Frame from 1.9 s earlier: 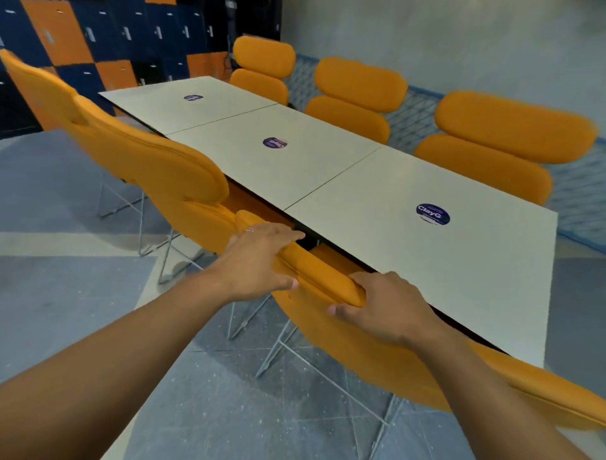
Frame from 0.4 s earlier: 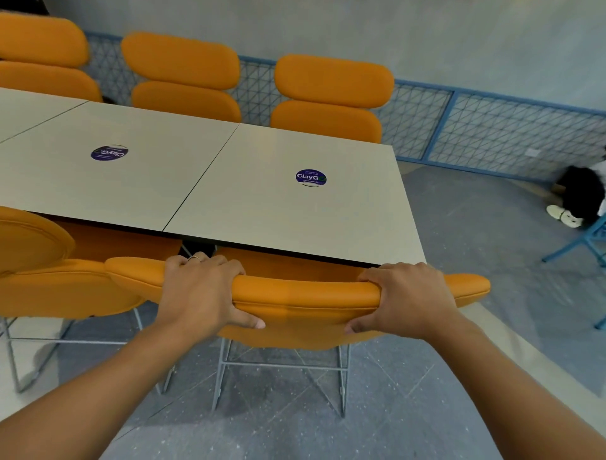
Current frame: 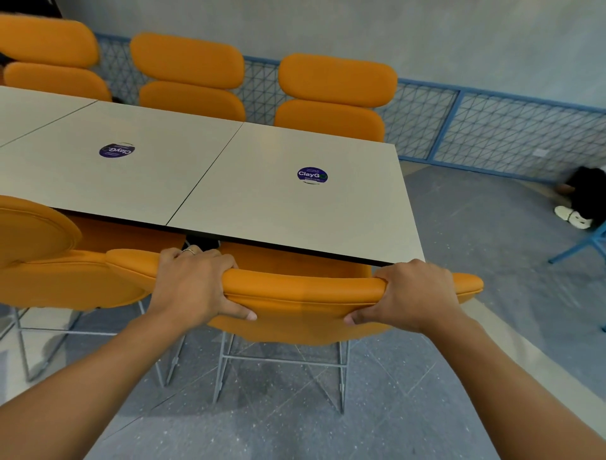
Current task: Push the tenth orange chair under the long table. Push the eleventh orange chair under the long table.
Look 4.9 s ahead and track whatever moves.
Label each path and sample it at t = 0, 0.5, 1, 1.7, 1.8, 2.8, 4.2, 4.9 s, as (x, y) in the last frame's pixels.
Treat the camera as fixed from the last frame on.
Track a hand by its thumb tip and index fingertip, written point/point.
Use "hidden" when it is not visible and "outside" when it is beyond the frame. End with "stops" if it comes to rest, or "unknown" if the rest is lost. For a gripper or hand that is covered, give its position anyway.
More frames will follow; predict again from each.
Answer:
orange padded chair: (295, 305) (301, 306) (299, 308) (296, 309) (296, 309) (280, 302) stops
orange padded chair: (52, 261) (52, 261) (52, 261) (52, 261) (52, 261) (52, 261) (52, 261) outside
left hand: (262, 316)/(234, 280) (272, 311)/(243, 277) (267, 316)/(238, 281) (258, 319)/(233, 277) (258, 320)/(230, 275) (98, 335)/(100, 295) outside outside
right hand: (343, 317)/(385, 299) (355, 311)/(391, 293) (348, 316)/(389, 300) (342, 323)/(383, 304) (343, 323)/(378, 301) (186, 334)/(198, 301) outside outside

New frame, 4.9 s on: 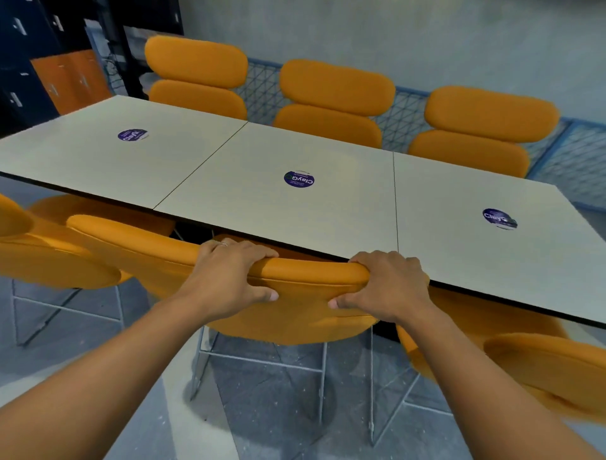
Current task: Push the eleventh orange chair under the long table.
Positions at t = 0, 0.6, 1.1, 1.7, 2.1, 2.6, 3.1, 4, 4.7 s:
orange padded chair: (270, 296) (265, 292) (275, 297) (269, 300) (254, 301) (258, 301) (258, 295) (260, 299) (266, 293)
left hand: (282, 290)/(278, 247) (260, 281)/(230, 256) (296, 290)/(256, 269) (256, 298)/(228, 265) (231, 305)/(213, 266) (232, 304)/(209, 270) (221, 295)/(197, 262) (220, 306)/(195, 270) (237, 299)/(211, 266)
right hand: (326, 299)/(344, 263) (329, 295)/(352, 267) (360, 295)/(382, 268) (328, 309)/(360, 287) (309, 322)/(350, 297) (309, 317)/(347, 292) (293, 311)/(332, 285) (294, 322)/(334, 290) (312, 315)/(345, 280)

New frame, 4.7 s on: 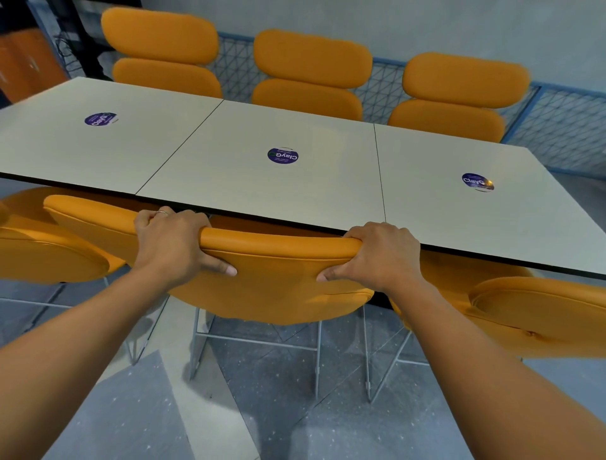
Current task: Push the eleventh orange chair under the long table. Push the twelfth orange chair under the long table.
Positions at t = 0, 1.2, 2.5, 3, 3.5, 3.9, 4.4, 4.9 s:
orange padded chair: (43, 248) (43, 248) (43, 248) outside outside outside outside outside
left hand: (239, 267)/(209, 239) outside outside outside outside outside outside outside
right hand: (313, 276)/(340, 243) (46, 320)/(78, 300) outside outside outside outside outside outside

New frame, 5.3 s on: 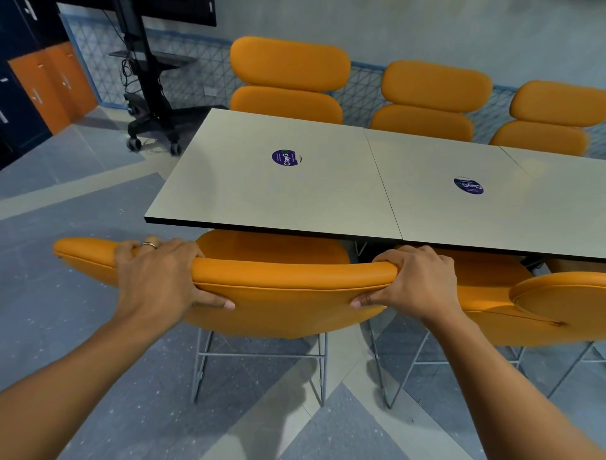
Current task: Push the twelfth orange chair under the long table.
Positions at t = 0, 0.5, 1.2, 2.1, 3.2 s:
orange padded chair: (270, 296) (271, 284) (262, 295) (269, 307) (270, 318)
left hand: (240, 300)/(201, 271) (245, 289)/(206, 258) (235, 301)/(195, 270) (236, 315)/(194, 282) (270, 214)/(256, 197)
right hand: (351, 300)/(371, 262) (348, 285)/(371, 251) (344, 304)/(369, 266) (350, 315)/(373, 270) (391, 226)/(398, 212)

